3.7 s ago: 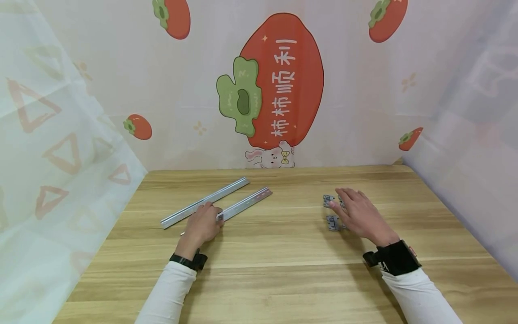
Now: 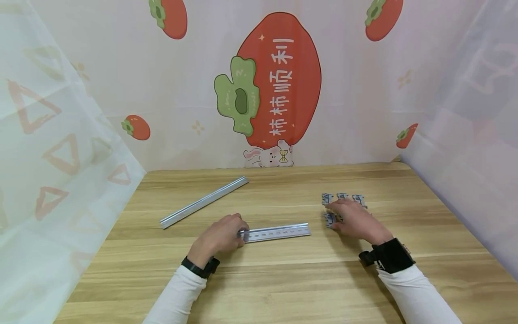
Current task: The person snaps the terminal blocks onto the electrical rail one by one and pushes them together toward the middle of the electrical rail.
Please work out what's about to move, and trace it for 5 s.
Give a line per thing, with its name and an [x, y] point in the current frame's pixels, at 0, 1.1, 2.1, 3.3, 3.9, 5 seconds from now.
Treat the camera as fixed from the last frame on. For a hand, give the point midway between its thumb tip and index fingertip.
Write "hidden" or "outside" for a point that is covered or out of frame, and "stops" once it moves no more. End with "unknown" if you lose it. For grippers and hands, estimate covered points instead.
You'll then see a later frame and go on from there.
slotted silver metal rail: [257, 235] [257, 235] [257, 236] [263, 243] stops
small gray terminal block: [332, 221] [329, 220] [321, 211] [307, 214] [295, 220] [272, 227]
left hand: [241, 240] [241, 241] [245, 242] [249, 249] stops
right hand: [327, 217] [323, 221] [314, 213] [303, 215] [291, 224] [268, 229]

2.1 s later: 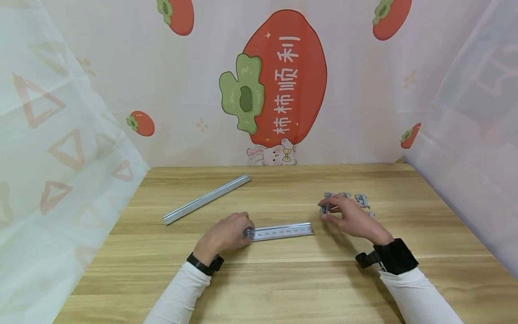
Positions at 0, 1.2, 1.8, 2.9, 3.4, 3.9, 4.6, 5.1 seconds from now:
slotted silver metal rail: [261, 234] [266, 241] stops
small gray terminal block: [325, 211] [311, 213] [299, 219] [276, 226] [273, 230] [269, 234] stops
left hand: [248, 240] [252, 247] stops
right hand: [318, 213] [307, 215] [295, 223] [272, 228] [268, 232] [265, 237] [265, 240] [265, 242]

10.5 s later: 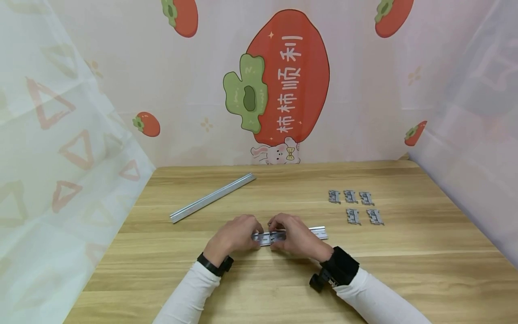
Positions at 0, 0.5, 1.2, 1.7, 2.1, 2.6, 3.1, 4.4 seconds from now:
right hand: [267, 241] [269, 239] [308, 212] [337, 207] [347, 213] [347, 218] stops

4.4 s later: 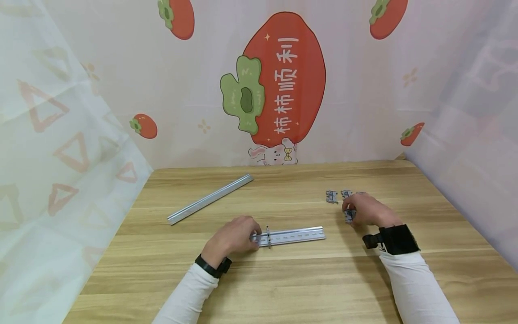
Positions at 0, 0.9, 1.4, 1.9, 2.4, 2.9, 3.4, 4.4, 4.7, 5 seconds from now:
small gray terminal block: [350, 215] [345, 211] [344, 210] [341, 210] [339, 209] [337, 209] [335, 209] [319, 210] [316, 212] [316, 212]
right hand: [344, 221] [336, 214] [335, 214] [331, 214] [331, 213] [330, 213] [328, 214] [314, 214] stops

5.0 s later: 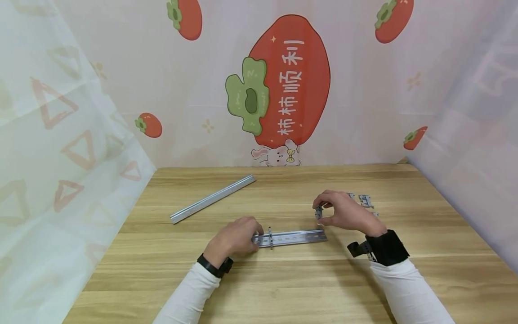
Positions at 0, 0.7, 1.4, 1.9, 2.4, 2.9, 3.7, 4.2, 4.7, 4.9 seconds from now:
small gray terminal block: [319, 213] [316, 213] [313, 213] [311, 212] [302, 216] [293, 220] [281, 231] [280, 235] stops
right hand: [314, 217] [312, 216] [309, 214] [307, 215] [297, 219] [288, 224] [277, 233] [276, 236] stops

